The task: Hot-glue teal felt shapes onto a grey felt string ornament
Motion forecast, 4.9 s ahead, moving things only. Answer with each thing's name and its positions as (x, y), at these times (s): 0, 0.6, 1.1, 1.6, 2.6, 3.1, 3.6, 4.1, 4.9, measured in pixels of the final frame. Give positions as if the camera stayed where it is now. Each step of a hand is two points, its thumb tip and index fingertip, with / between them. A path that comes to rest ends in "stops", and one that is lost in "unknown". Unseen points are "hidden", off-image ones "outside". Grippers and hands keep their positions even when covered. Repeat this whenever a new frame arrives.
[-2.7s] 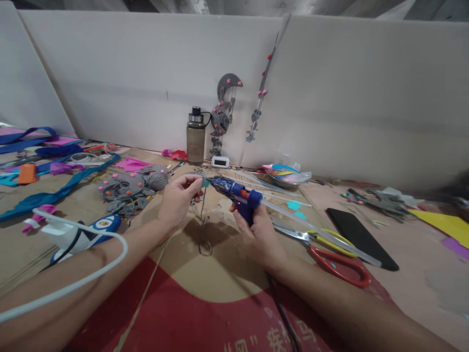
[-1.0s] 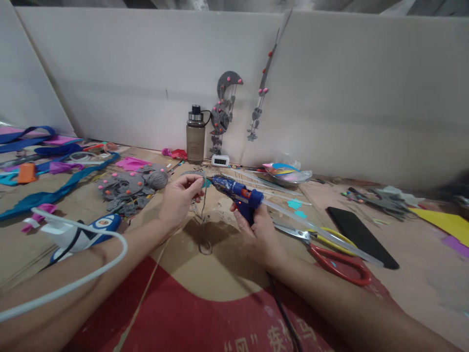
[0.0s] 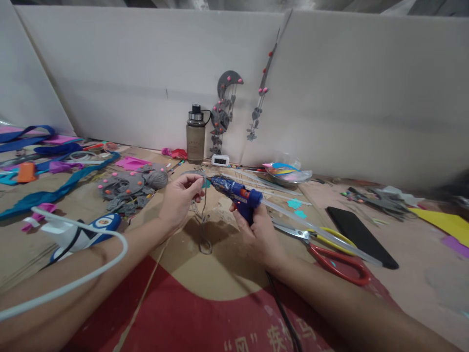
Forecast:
blue hot glue gun: (240, 193) (241, 192) (241, 192) (246, 185) hidden hidden hidden hidden hidden
grey string ornament with teal felt shape: (207, 184) (207, 183) (207, 184) (199, 178) (209, 184) (214, 188) stops
left hand: (205, 179)/(203, 182) (205, 179)/(203, 182) (205, 179)/(203, 181) (197, 174)/(195, 177) (205, 183)/(206, 182) (215, 185)/(216, 183) stops
right hand: (236, 211)/(234, 201) (236, 210)/(234, 199) (235, 210)/(235, 202) (243, 198)/(243, 188) (209, 187)/(216, 184) (220, 185)/(218, 187) (221, 185)/(219, 188) (221, 185)/(220, 191) (222, 184)/(221, 192)

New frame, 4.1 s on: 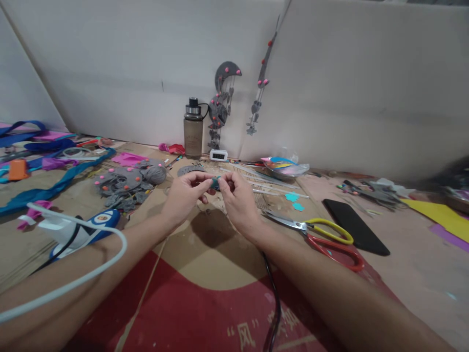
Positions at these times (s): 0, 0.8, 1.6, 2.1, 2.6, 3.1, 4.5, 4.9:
left hand: (215, 181)/(217, 179) (216, 180)/(216, 180) (213, 180)/(211, 182) (212, 180)/(209, 182) (213, 181)/(210, 184) (215, 182)/(212, 186) (216, 183)/(213, 187) (217, 184)/(214, 189)

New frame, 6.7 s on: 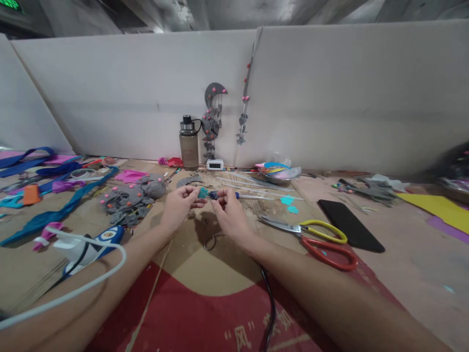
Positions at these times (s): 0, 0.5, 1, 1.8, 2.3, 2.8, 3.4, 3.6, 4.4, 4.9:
blue hot glue gun: (217, 195) (217, 195) (217, 195) (217, 195) (221, 196) (228, 198) (223, 189) (221, 184) (218, 188) (217, 189)
grey string ornament with teal felt shape: (203, 194) (198, 192) (191, 191) (174, 182) (176, 178) (188, 182) (185, 180) (186, 179) stops
left hand: (202, 189)/(200, 192) (197, 189)/(193, 191) (191, 187)/(187, 190) (175, 180)/(173, 183) (174, 175)/(173, 179) (185, 178)/(184, 181) stops
right hand: (214, 200)/(217, 195) (205, 213)/(201, 216) (196, 228)/(192, 229) (163, 346)/(133, 323) (217, 198)/(222, 206) (233, 205)/(233, 204) unknown

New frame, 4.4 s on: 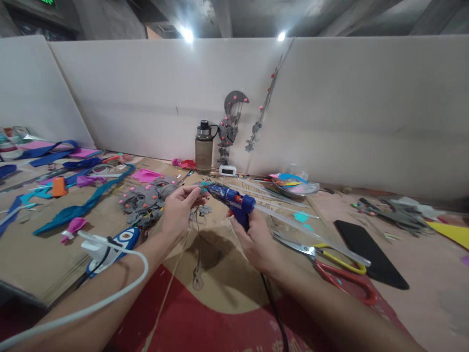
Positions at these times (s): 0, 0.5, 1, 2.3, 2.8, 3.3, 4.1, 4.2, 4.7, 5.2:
blue hot glue gun: (234, 200) (234, 203) (233, 204) (235, 203) (235, 203) (246, 193) (244, 209) stops
grey string ornament with teal felt shape: (204, 186) (205, 186) (205, 186) (205, 191) (205, 192) (206, 190) (212, 196) (212, 198) (210, 192) (209, 191)
left hand: (201, 188)/(200, 189) (201, 188)/(200, 189) (201, 189)/(200, 189) (202, 189)/(201, 191) (203, 190)/(202, 191) (202, 190)/(201, 191) (208, 198)/(210, 197) (209, 199)/(211, 198) (204, 193)/(204, 192) (204, 192)/(203, 190)
right hand: (232, 216)/(229, 210) (232, 219)/(228, 213) (231, 220)/(227, 207) (232, 220)/(228, 207) (232, 219)/(228, 208) (240, 208)/(242, 200) (219, 209)/(225, 202) (212, 205)/(220, 198) (209, 203)/(218, 197) unknown

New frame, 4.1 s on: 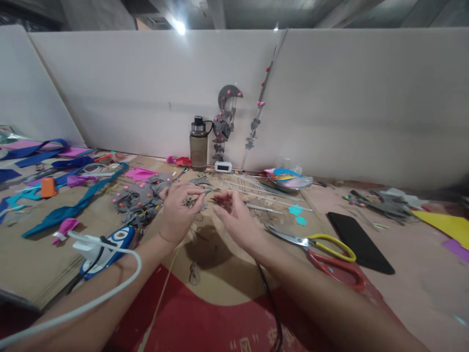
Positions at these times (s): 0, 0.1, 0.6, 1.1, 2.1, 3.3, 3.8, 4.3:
left hand: (203, 194)/(205, 194) (203, 195)/(205, 195) (198, 190)/(199, 189) (198, 188)/(197, 187) (205, 190)/(205, 190) (206, 191)/(204, 191) (204, 192)/(203, 193) (206, 196)/(205, 196)
right hand: (214, 205)/(219, 198) (206, 201)/(215, 194) (203, 199)/(212, 193) unknown

